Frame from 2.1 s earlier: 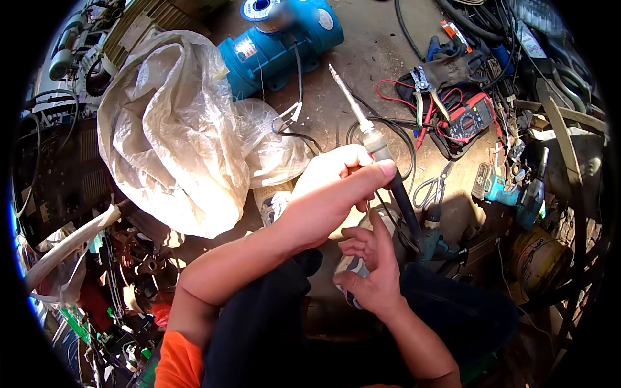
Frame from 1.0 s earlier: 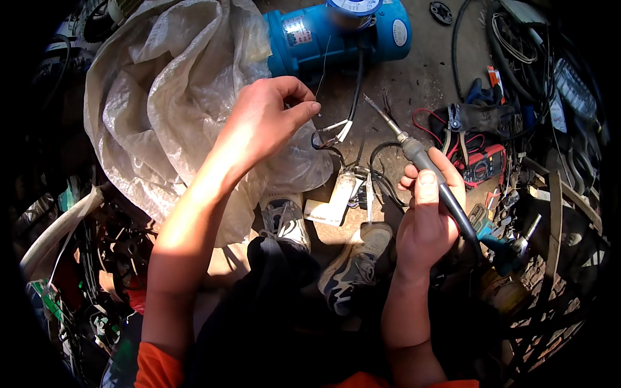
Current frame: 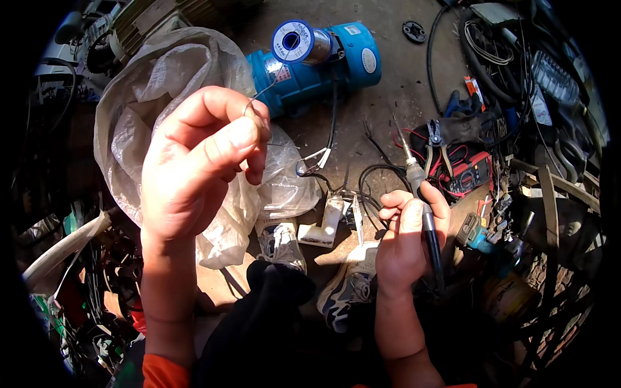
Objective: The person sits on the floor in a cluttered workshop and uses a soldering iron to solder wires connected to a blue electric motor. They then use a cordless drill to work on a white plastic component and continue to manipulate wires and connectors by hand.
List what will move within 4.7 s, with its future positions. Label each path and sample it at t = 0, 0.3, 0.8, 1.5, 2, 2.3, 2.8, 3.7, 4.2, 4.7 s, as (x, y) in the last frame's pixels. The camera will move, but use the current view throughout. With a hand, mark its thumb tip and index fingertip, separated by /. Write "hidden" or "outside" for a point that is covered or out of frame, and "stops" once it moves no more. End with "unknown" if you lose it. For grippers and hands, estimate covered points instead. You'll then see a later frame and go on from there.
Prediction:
soldering iron with dark handle: (417, 184) (412, 183) (392, 171) (357, 195) (346, 195) (383, 193) (362, 196) (358, 183) stops
blue solder spool: (304, 44) (244, 44) (247, 26) (247, 26) (247, 26) (247, 26) hidden hidden hidden hidden
thin silver solder wire: (260, 94) (305, 99) (308, 124) (283, 179) (297, 213) (269, 171) (247, 140) (257, 144) stops
left hand: (231, 115)/(249, 104) (333, 169)/(329, 163) (331, 178)/(326, 173) (278, 187)/(284, 188) (290, 200)/(291, 199) (264, 172)/(262, 166) (275, 160)/(272, 158) (281, 161)/(277, 158) stops
right hand: (417, 203)/(423, 181) (404, 204)/(412, 185) (361, 192)/(387, 163) (321, 221)/(345, 209) (316, 220)/(337, 203) (386, 212)/(397, 182) (364, 200)/(368, 186) (360, 181)/(364, 173) (358, 182)/(361, 172) unknown

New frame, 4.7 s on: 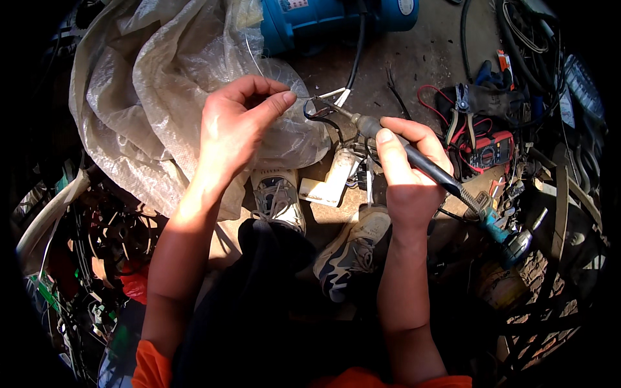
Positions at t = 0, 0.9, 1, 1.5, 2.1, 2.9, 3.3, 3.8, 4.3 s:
left hand: (290, 96)/(285, 93) (291, 96)/(286, 93) (291, 96)/(284, 92) (293, 97)/(286, 93) (294, 96)/(289, 93) (288, 92)/(286, 94) (289, 91)/(286, 93) (290, 92)/(287, 92) (269, 80)/(272, 79)

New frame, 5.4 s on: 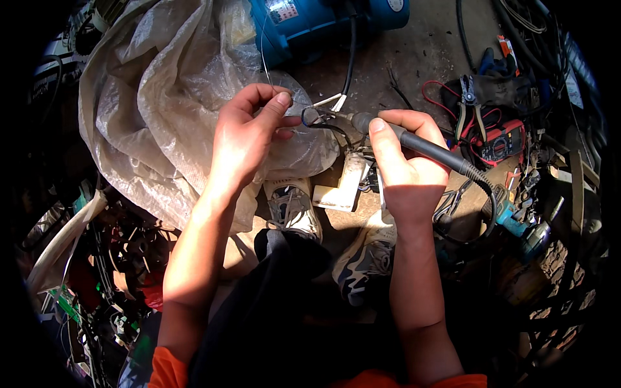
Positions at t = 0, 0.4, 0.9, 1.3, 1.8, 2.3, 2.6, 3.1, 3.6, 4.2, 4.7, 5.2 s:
thin silver solder wire: (267, 73) (267, 72) (271, 72) (272, 72) (274, 72) (275, 72) (275, 72) (275, 72) (277, 72) (274, 72) (276, 72) (279, 72)
left hand: (285, 93)/(287, 95) (286, 95)/(287, 97) (290, 97)/(291, 97) (291, 98)/(292, 98) (292, 98)/(294, 98) (293, 96)/(294, 96) (293, 97)/(294, 95) (293, 96)/(295, 96) (294, 98)/(296, 96) (292, 96)/(292, 93) (296, 97)/(296, 93) (298, 99)/(298, 95)

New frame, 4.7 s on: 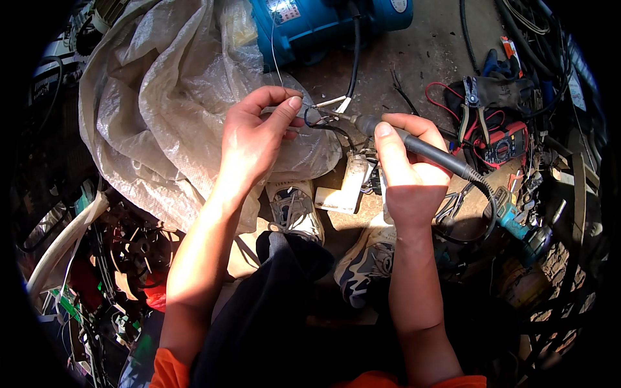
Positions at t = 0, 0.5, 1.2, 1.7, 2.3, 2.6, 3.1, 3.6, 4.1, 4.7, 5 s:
thin silver solder wire: (278, 74) (281, 74) (285, 75) (286, 75) (276, 75) (273, 83) (279, 84) (296, 82) stops
left hand: (298, 99)/(298, 95) (300, 101)/(300, 97) (303, 100)/(304, 97) (306, 101)/(304, 96) (295, 99)/(296, 99) (291, 115)/(289, 118) (301, 116)/(302, 120) (308, 120)/(305, 126) (308, 124)/(304, 125) stops

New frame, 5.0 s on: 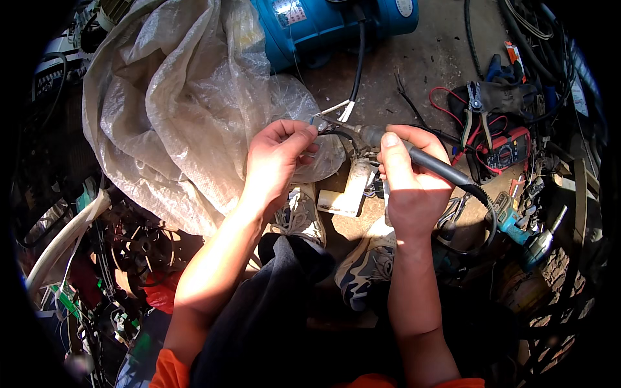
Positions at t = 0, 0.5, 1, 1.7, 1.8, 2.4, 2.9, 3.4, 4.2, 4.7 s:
soldering iron with dark handle: (385, 141) (386, 140) (386, 140) (385, 139) (385, 139) (383, 140) (382, 143) (379, 154) (383, 154) (386, 152)
right hand: (387, 136)/(393, 129) (386, 135)/(392, 128) (386, 136)/(392, 129) (387, 134)/(392, 127) (385, 135)/(390, 129) (383, 136)/(388, 128) (381, 142)/(389, 131) (378, 161)/(382, 146) (383, 163)/(386, 148) (387, 153)/(393, 141)

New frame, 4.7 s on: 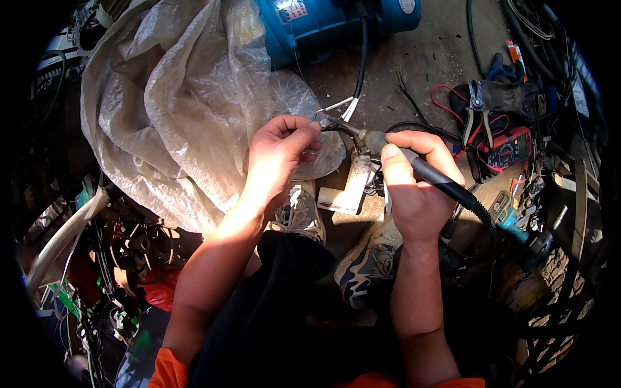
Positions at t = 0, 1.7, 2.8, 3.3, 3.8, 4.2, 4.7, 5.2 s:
soldering iron with dark handle: (388, 149) (387, 138) (385, 138) (390, 143) (442, 148) (524, 160) hidden (488, 323)
thin silver solder wire: (304, 81) (304, 81) (304, 80) (304, 81) (304, 86) (322, 157) hidden hidden
left hand: (315, 124)/(311, 125) (316, 124)/(312, 126) (317, 125)/(313, 125) (315, 126)/(312, 126) (306, 132)/(304, 126) (313, 194)/(315, 185) (272, 250)/(275, 230) outside
right hand: (389, 150)/(395, 138) (386, 133)/(395, 126) (384, 132)/(391, 126) (395, 137)/(399, 129) (463, 153)/(456, 136) (551, 189)/(531, 162) unknown

